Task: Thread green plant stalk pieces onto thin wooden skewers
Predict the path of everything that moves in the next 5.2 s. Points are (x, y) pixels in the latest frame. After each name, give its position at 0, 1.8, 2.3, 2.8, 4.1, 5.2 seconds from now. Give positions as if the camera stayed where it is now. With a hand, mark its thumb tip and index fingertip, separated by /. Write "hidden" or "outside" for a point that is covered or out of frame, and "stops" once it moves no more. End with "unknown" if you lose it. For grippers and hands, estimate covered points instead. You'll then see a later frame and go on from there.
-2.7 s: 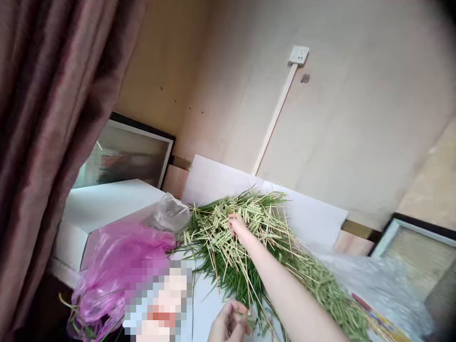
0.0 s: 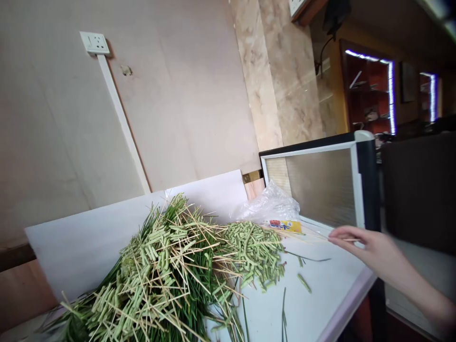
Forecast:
thin wooden skewer: (317, 233) hidden hidden outside outside outside

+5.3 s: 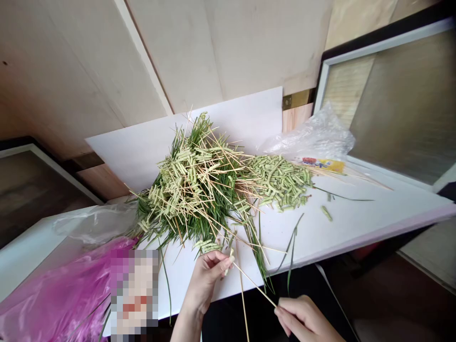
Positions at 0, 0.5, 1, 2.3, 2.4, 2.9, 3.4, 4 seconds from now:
thin wooden skewer: (258, 288) (261, 288) (265, 290) (271, 295) (269, 285) (269, 282) (267, 283) (253, 272)
green stalk piece: (229, 262) (233, 262) (235, 264) (248, 270) (254, 275) (261, 274) (258, 275) (235, 262)
left hand: (234, 258)/(230, 266) (239, 259)/(234, 269) (239, 260)/(235, 269) (255, 267)/(248, 275) (260, 272)/(252, 278) (255, 271)/(250, 278) (262, 273)/(258, 279) (236, 254)/(232, 267)
right hand: (273, 305)/(293, 335) (284, 304)/(292, 331) (285, 306)/(304, 339) (284, 307)/(303, 339) (287, 304)/(308, 339) (284, 299)/(301, 334) (282, 298)/(298, 332) (281, 290)/(287, 319)

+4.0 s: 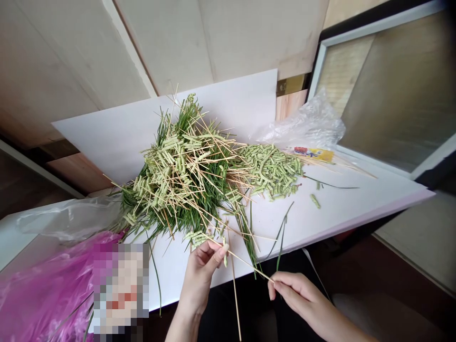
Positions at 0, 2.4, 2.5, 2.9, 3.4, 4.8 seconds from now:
green stalk piece: (225, 254) hidden hidden (251, 281) (253, 281) (253, 274)
green stalk piece: hidden (195, 249) (193, 247) (196, 249) (200, 251) (233, 254)
left hand: (226, 246)/(222, 259) (197, 241)/(196, 251) (194, 239)/(194, 252) (198, 240)/(197, 250) (203, 243)/(200, 252) (202, 242)/(202, 243)

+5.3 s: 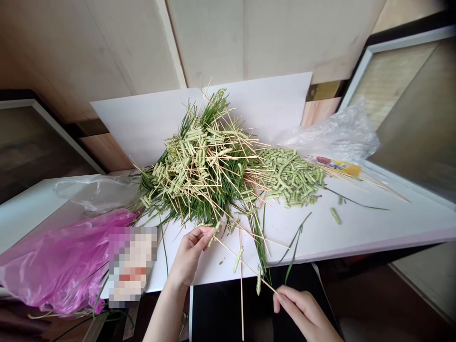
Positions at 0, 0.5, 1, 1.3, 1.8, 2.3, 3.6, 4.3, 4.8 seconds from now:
thin wooden skewer: (249, 267) (250, 266) (250, 266) (251, 265) (256, 259) (253, 260) (251, 263) stops
green stalk piece: (238, 259) (239, 258) (240, 259) (241, 257) (245, 249) (242, 251) (241, 254) (241, 257) (245, 260)
green stalk piece: (214, 233) (214, 234) (215, 235) (220, 238) (242, 246) (240, 248) (238, 252) (238, 254) (242, 258)
green stalk piece: hidden hidden hidden hidden hidden (214, 227) (220, 230) (218, 238) (241, 254)
left hand: (215, 231)/(216, 233) (217, 231)/(216, 236) (218, 234)/(216, 238) (223, 237)/(220, 241) (222, 234)/(225, 236) (212, 232)/(211, 231) (222, 233)/(223, 235) (221, 236)/(216, 242) (245, 250)/(237, 256)
right hand: (278, 291)/(278, 315) (277, 290)/(279, 315) (277, 289)/(279, 314) (277, 290)/(280, 315) (282, 285)/(283, 311) (278, 287)/(281, 312) (279, 287)/(280, 313) (279, 285)/(281, 305) (280, 283)/(286, 310)

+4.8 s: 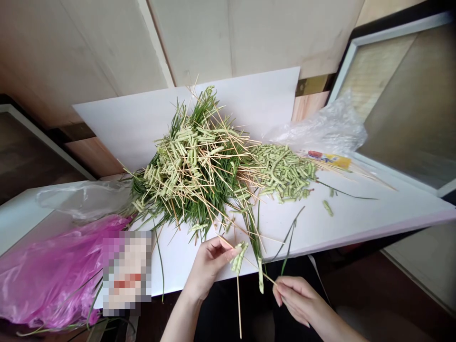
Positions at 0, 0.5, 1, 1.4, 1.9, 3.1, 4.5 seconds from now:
green stalk piece: hidden hidden (202, 234) (208, 239) (207, 240) (222, 246) hidden
left hand: (239, 249)/(231, 256) (201, 233)/(206, 225) (203, 233)/(199, 233) (209, 232)/(210, 231) (209, 233)/(207, 231) (226, 240)/(220, 247) (157, 233)/(172, 234)

